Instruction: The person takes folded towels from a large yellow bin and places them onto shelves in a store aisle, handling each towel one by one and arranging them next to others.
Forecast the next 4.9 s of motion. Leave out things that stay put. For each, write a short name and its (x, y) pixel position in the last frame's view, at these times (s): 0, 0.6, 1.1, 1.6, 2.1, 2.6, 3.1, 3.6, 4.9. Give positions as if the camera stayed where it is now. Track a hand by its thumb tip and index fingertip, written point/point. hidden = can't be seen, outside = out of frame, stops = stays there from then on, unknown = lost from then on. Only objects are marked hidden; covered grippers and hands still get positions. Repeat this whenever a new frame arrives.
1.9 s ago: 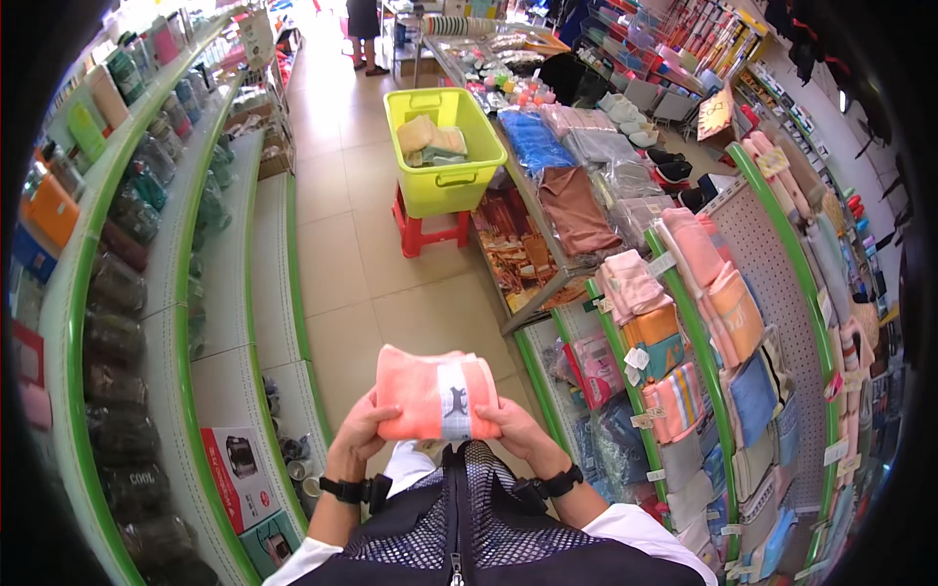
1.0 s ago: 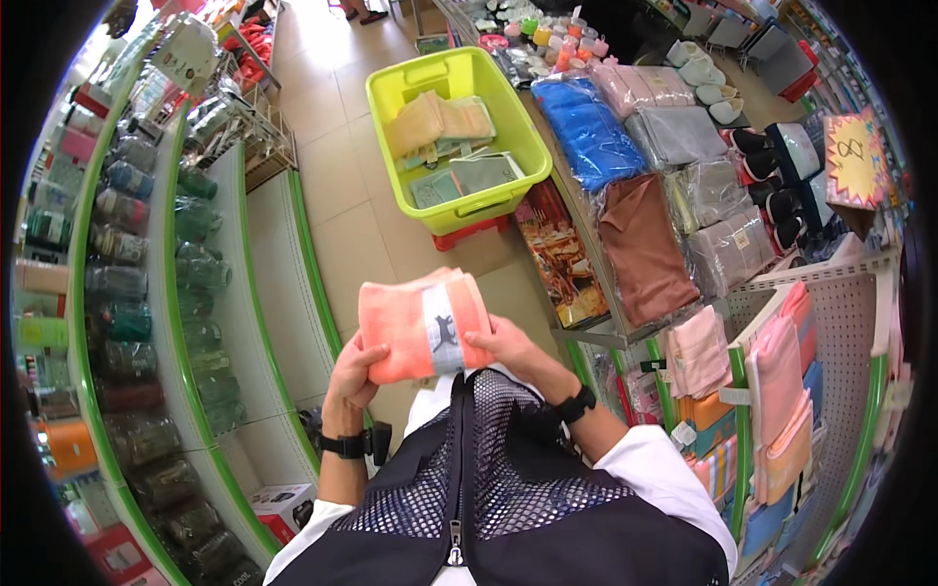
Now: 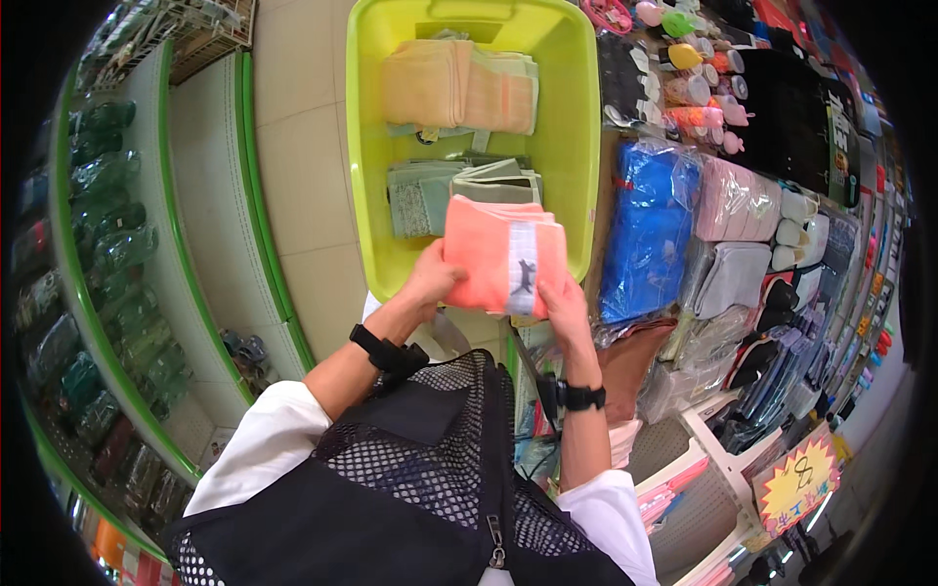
coral folded towels with gray stripe: (504, 258) (436, 191) (430, 196) (428, 193) (424, 209) (424, 209) (424, 209) (424, 209) hidden
left hand: (472, 275)/(475, 248) (415, 221)/(400, 196) (420, 213)/(395, 187) (432, 243)/(417, 245) (452, 279)/(442, 262) (450, 414)/(441, 392) (426, 457)/(424, 442) (424, 486)/(427, 477) (520, 533)/(522, 529)
right hand: (548, 285)/(548, 273) (464, 215)/(472, 210) (454, 224)/(465, 222) (461, 236)/(466, 237) (524, 261)/(533, 243) (516, 419)/(517, 401) (478, 466)/(477, 456) (457, 499)/(456, 491) (486, 552)/(484, 547)

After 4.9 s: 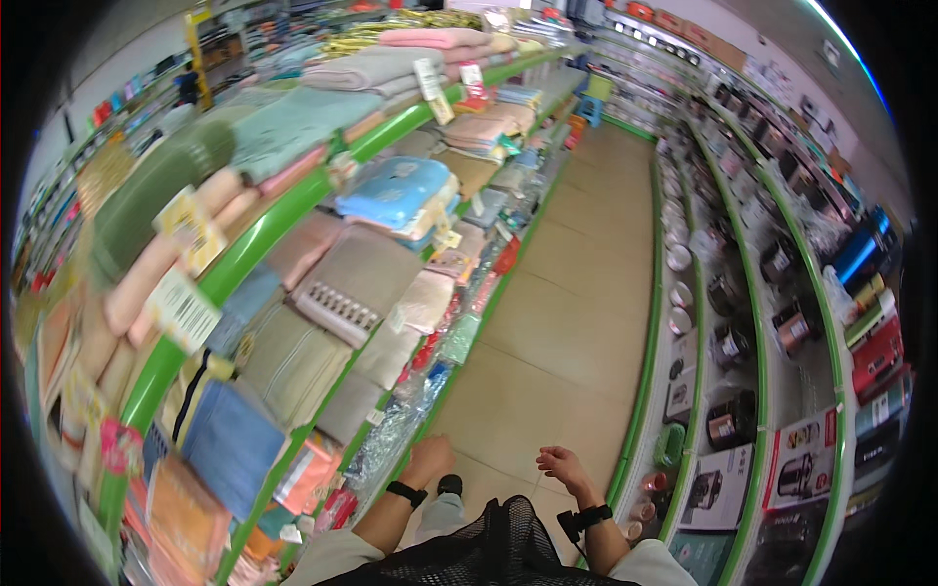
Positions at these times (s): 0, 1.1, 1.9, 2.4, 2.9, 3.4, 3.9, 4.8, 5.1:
light blue folded Healthy towels: (519, 95) (519, 95) (519, 95) (519, 95) (519, 95) (519, 95) (515, 91) (526, 90) (561, 118)
left hand: (448, 457)/(444, 449) (574, 324)/(563, 315) (601, 214)/(595, 214) (627, 173)/(618, 170) (600, 115)/(592, 109) (554, 87)/(549, 78) (541, 75)/(536, 76) (551, 72)/(549, 72) (583, 93)/(577, 96)
right hand: (543, 454)/(541, 452) (637, 327)/(629, 330) (648, 242)/(643, 246) (656, 208)/(652, 212) (633, 178)/(629, 182) (601, 137)/(597, 141) (570, 95)/(565, 97) (555, 68)/(548, 68) (583, 89)/(574, 90)

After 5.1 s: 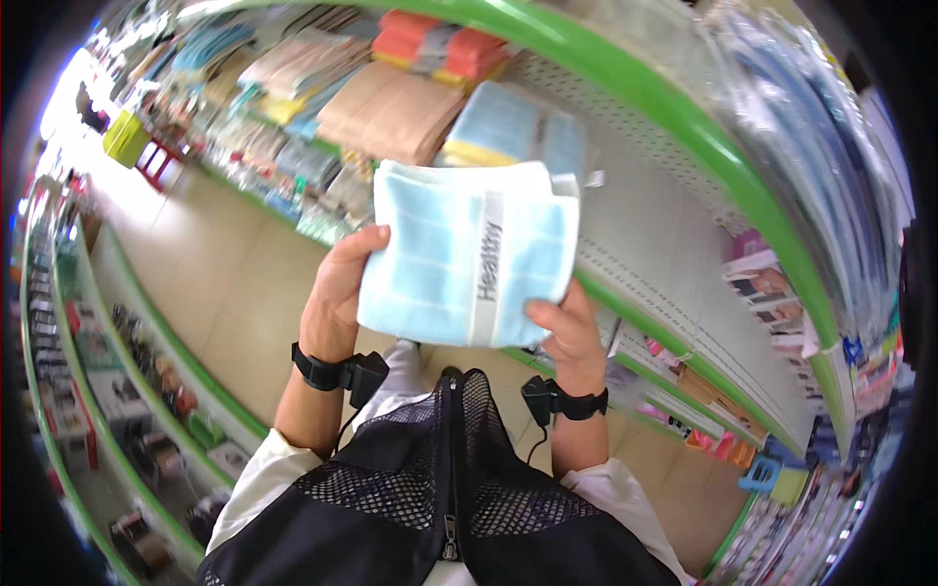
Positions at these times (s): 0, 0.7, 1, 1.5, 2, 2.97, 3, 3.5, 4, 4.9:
light blue folded Healthy towels: (469, 255) (262, 413) (218, 425) (151, 366) (133, 305) (102, 239) (100, 236) (87, 210) (93, 189) (93, 153)
left hand: (382, 229)/(417, 228) (193, 468)/(193, 434) (155, 465)/(157, 443) (102, 395)/(111, 374) (86, 314)/(94, 305) (66, 237)/(74, 233) (66, 235)/(73, 231) (65, 205)/(70, 206) (72, 187)/(75, 186) (81, 146)/(83, 147)
right hand: (534, 299)/(523, 256) (243, 422)/(242, 413) (197, 426)/(199, 424) (126, 353)/(131, 352) (115, 278)/(120, 285) (94, 219)/(95, 226) (93, 217)/(94, 224) (83, 189)/(84, 194) (88, 173)/(90, 178) (94, 139)/(94, 143)

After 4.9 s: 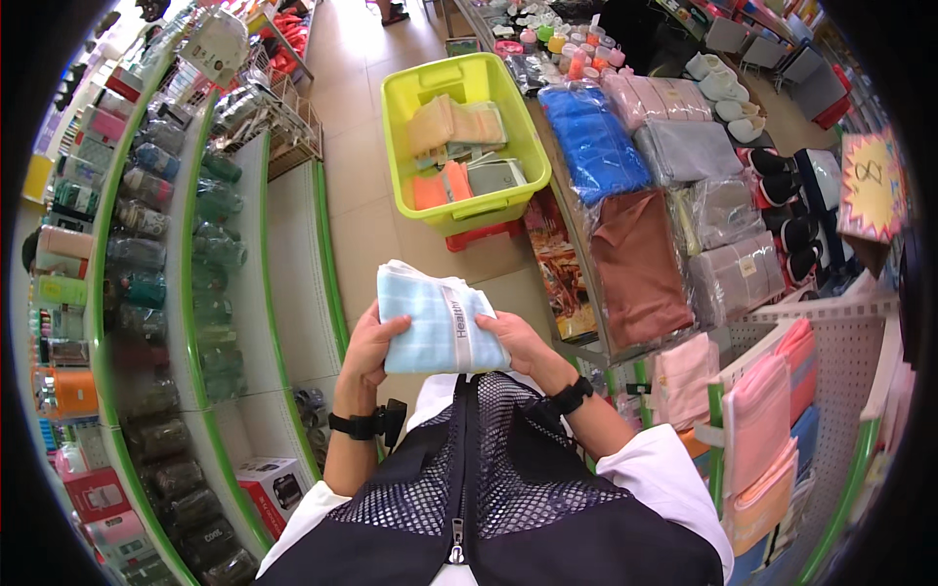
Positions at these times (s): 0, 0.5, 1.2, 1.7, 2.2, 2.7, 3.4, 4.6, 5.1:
light blue folded Healthy towels: (440, 322) (452, 162) (488, 165) (490, 174) (490, 169) (491, 168) (491, 168) hidden hidden
left hand: (412, 323)/(413, 302) (432, 141)/(432, 131) (474, 160)/(476, 160) (476, 169)/(475, 168) (475, 164)/(472, 164) (486, 179)/(484, 174) (490, 294)/(493, 286) outside outside
right hand: (480, 319)/(468, 323) (486, 153)/(489, 153) (517, 154)/(523, 147) (502, 163)/(508, 158) (512, 142)/(511, 145) (574, 267)/(575, 264) (493, 412)/(501, 405) outside outside

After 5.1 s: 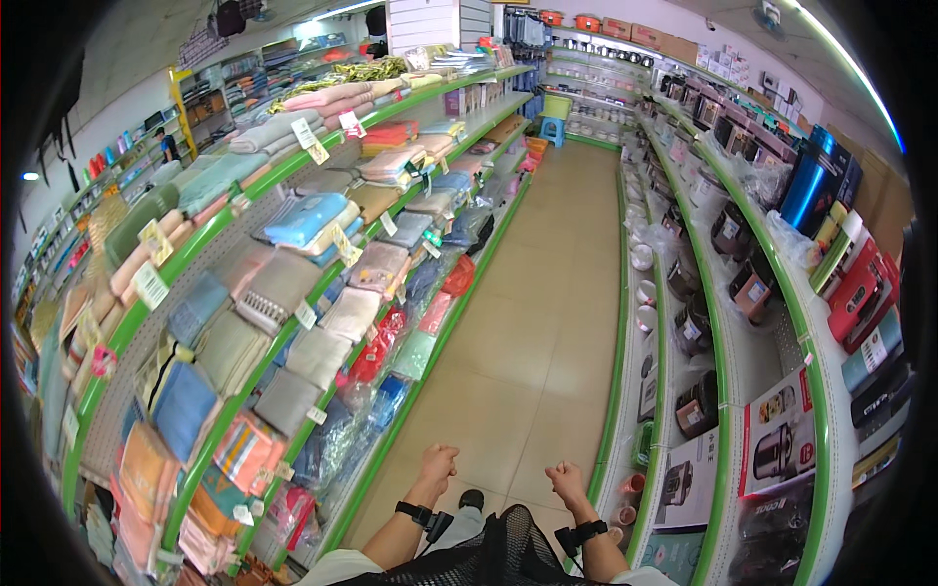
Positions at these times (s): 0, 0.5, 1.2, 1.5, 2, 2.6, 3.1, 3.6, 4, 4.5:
left hand: (458, 451)/(451, 453) (464, 381)/(458, 382) (514, 299)/(510, 300) (514, 275)/(510, 276) (505, 228)/(504, 231) (467, 253)/(469, 255) (470, 359)/(475, 363) (445, 445)/(451, 452) (394, 506)/(404, 512) (337, 531)/(343, 538)
right hand: (547, 470)/(559, 477) (538, 412)/(551, 417) (578, 316)/(588, 317) (577, 298)/(587, 299) (550, 244)/(558, 243) (499, 245)/(505, 242) (462, 322)/(467, 314) (427, 401)/(428, 389) (358, 458)/(357, 445) (315, 490)/(315, 476)

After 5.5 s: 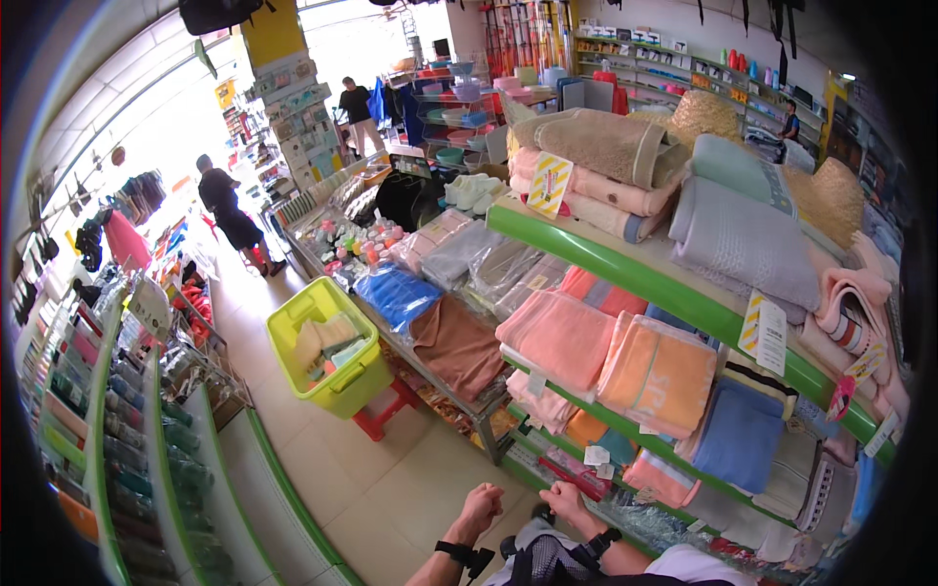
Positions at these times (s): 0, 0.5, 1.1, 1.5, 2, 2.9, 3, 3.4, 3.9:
pale pink folded towels: (536, 401) (536, 401) (536, 401) (541, 403) (540, 401) (530, 395) (523, 396) (490, 406) (443, 434)
left hand: (502, 489)/(492, 493) (498, 431)/(488, 435) (526, 393)/(516, 386) (525, 374)/(516, 369) (521, 374)/(518, 378) (507, 376)/(522, 370) (495, 382)/(511, 375) (444, 393)/(469, 391) (386, 417)/(415, 419)
right hand: (541, 493)/(555, 499) (514, 445)/(531, 451) (551, 408)/(550, 410) (554, 419)/(564, 414) (551, 414)/(552, 410) (567, 394)/(549, 399) (559, 392)/(542, 393) (518, 408)/(513, 399) (463, 429)/(456, 426)

